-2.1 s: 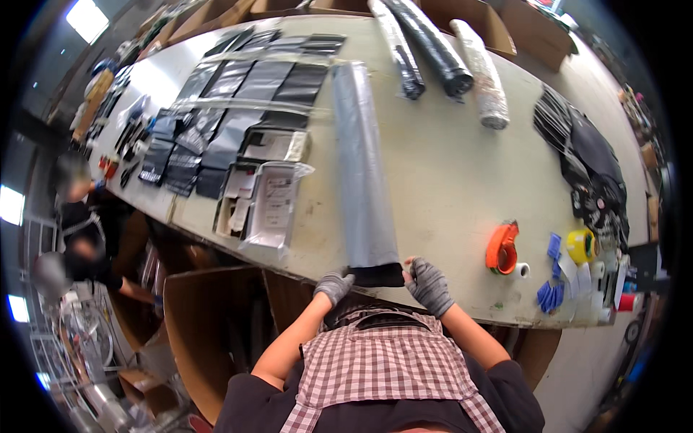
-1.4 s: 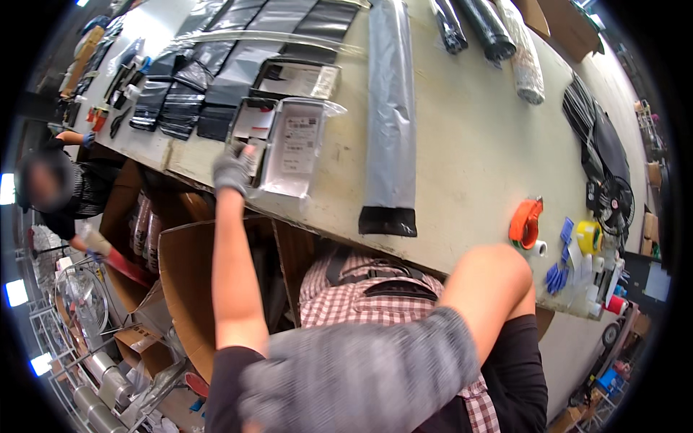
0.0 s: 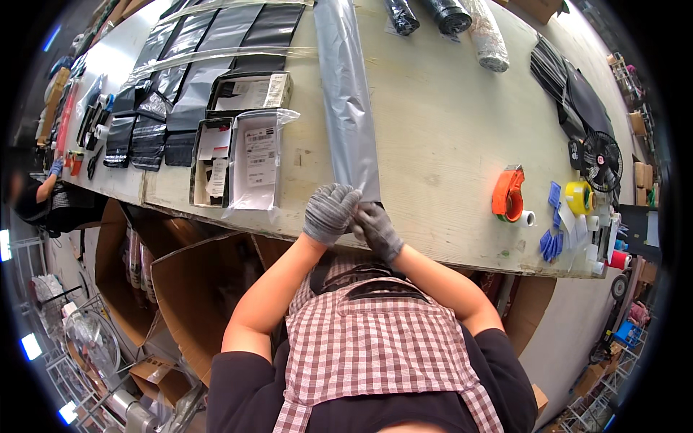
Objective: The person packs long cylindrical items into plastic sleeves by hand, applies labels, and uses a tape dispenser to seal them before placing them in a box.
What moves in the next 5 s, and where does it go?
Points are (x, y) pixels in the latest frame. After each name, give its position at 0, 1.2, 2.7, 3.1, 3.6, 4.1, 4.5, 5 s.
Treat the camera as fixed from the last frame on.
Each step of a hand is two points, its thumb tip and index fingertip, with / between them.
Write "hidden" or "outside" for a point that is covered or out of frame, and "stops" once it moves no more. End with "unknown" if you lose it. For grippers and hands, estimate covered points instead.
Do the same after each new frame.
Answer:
long grey plastic-sleeved package: (349, 103) (353, 112) (348, 128) (341, 124) (349, 107) stops
white shipping label with red logo: (260, 155) (260, 155) (262, 153) (280, 155) (349, 154) (345, 154) (349, 154) (359, 161)
left hand: (354, 203)/(357, 193) (303, 277)/(305, 269) (266, 187)/(266, 173) (282, 180)/(277, 179) (326, 205)/(326, 203) (334, 203)/(337, 205) (345, 199)/(345, 204) (353, 207)/(349, 207)
right hand: (354, 213)/(351, 214) (399, 195)/(392, 181) (349, 220)/(354, 187) (351, 200)/(338, 209) (358, 182)/(353, 186) (357, 184)/(355, 176) (354, 204)/(345, 187) (363, 198)/(359, 189)

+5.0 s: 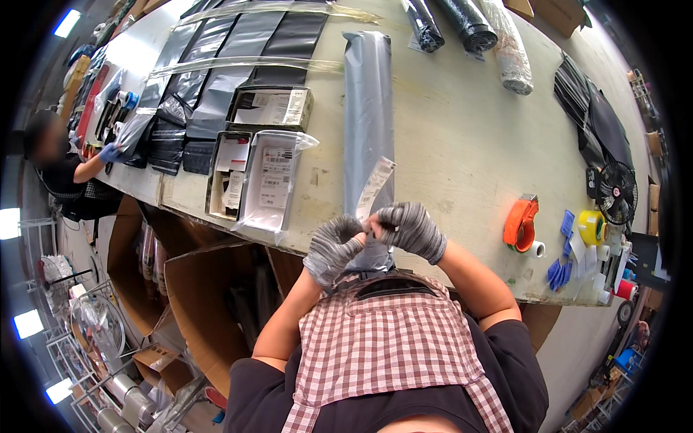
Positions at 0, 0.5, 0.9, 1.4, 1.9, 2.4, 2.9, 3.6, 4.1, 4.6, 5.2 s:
long grey plastic-sleeved package: (369, 143) (369, 143) (369, 139) (375, 152) (430, 230) (368, 216) (325, 233) (327, 204) (335, 204) (337, 220) (387, 258)
white shipping label with red logo: (374, 189) (393, 149) (381, 152) (370, 155) (389, 232) (363, 212) hidden hidden hidden hidden (390, 222)
orange tape dispenser: (521, 223) (521, 223) (521, 223) (519, 211) (414, 265) (411, 293) (365, 310) (352, 288) (366, 289) (502, 233) (500, 243)
left hand: (364, 235)/(361, 232) (277, 328)/(276, 327) (294, 290)/(280, 290) (375, 178)/(341, 140) (375, 250)/(394, 244) (299, 279)/(297, 280) (342, 282)/(354, 271) (293, 281)/(313, 272) (287, 279)/(309, 268) (282, 280)/(314, 261) (411, 219)/(407, 204)
right hand: (375, 226)/(371, 216) (410, 152)/(409, 149) (354, 189)/(344, 167) (494, 213)/(504, 220) (437, 295)/(436, 276) (421, 302)/(428, 293) (373, 322)/(386, 308) (356, 285)/(372, 281) (364, 283)/(379, 284) (494, 247)/(508, 238) (402, 325)/(404, 292)

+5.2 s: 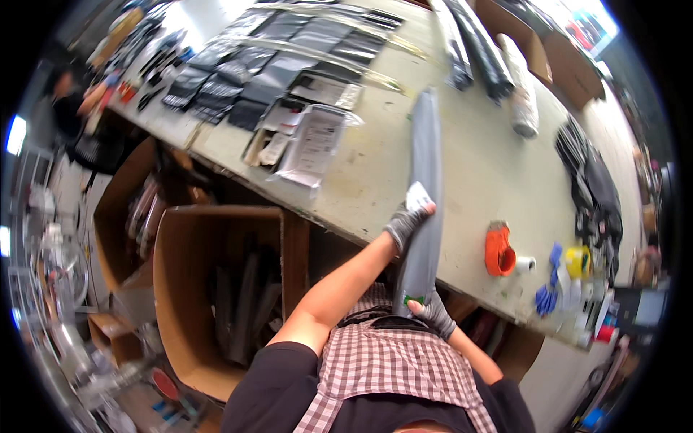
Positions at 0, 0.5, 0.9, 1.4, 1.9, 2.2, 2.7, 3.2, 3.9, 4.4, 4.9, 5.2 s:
long grey plastic-sleeved package: (426, 204) (223, 198) hidden hidden hidden hidden hidden hidden hidden hidden hidden hidden
white shipping label with red logo: (418, 198) (223, 294) hidden hidden hidden hidden hidden hidden hidden hidden hidden hidden
slim white and black wrapped roll: (452, 41) (452, 41) (452, 41) (452, 41) (452, 41) (455, 37) (459, 42) (467, 38) (464, 103) (489, 121) (627, 166) (608, 147)
white shipping label with blue mark: (451, 79) (451, 79) (451, 79) (451, 79) (451, 79) (452, 79) (453, 78) (460, 81) (422, 130) (396, 142) (524, 148) (552, 156)
left hand: (433, 204)/(426, 200) (233, 316)/(206, 265) (233, 298)/(224, 290) (401, 242)/(401, 231) (431, 165)/(429, 147) (451, 105)/(449, 85) (455, 105)/(450, 87) (455, 107)/(452, 91) (415, 117)/(412, 100) (386, 139)/(393, 126) (516, 140)/(510, 142) (546, 153)/(540, 153)
right hand: (409, 305)/(410, 280) (309, 328)/(294, 310) (453, 245)/(455, 228) (491, 261)/(495, 250) (471, 111)/(477, 97) (451, 76)/(469, 62) (458, 79)/(473, 65) (476, 64)/(482, 59) (455, 179)/(481, 161) (472, 156)/(479, 137) (617, 218)/(631, 194) (599, 142)/(611, 133)

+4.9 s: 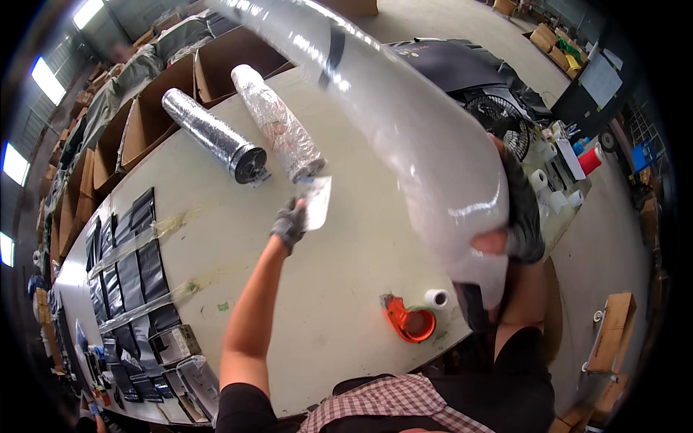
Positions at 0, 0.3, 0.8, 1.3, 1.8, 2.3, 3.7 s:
slim white and black wrapped roll: (417, 141) (385, 76) (369, 111) (351, 108) stops
thick black bubble-wrapped roll: (214, 136) (214, 136) (214, 136) (215, 141) (223, 145) (271, 133) (275, 120)
pale patterned bubble-wrapped roll: (278, 122) (278, 122) (278, 122) (275, 129) (279, 132) (307, 123) (320, 111)
white shipping label with blue mark: (315, 202) (366, 129) (368, 135) (371, 141) (371, 141) (371, 141) hidden
left hand: (304, 198)/(305, 198) (358, 132)/(356, 135) (373, 150)/(360, 141) (200, 129)/(187, 152) (219, 138)/(200, 135) (264, 124)/(245, 116) (320, 196)/(302, 182)
right hand: (478, 248)/(483, 133) (375, 77)/(378, 39) (365, 120)/(380, 96) (272, 146)/(285, 109) (279, 149)/(283, 117) (317, 139)/(314, 111) (318, 165)/(317, 124)

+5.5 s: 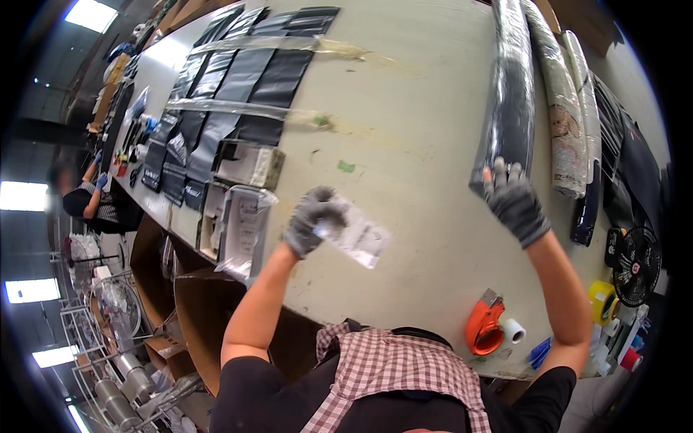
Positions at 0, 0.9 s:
thick black bubble-wrapped roll: (511, 97) (392, 236)
white shipping label with blue mark: (355, 233) (227, 256)
left hand: (339, 209)/(340, 205) (221, 225)/(222, 220)
right hand: (495, 187)/(492, 170) (235, 259)/(237, 252)

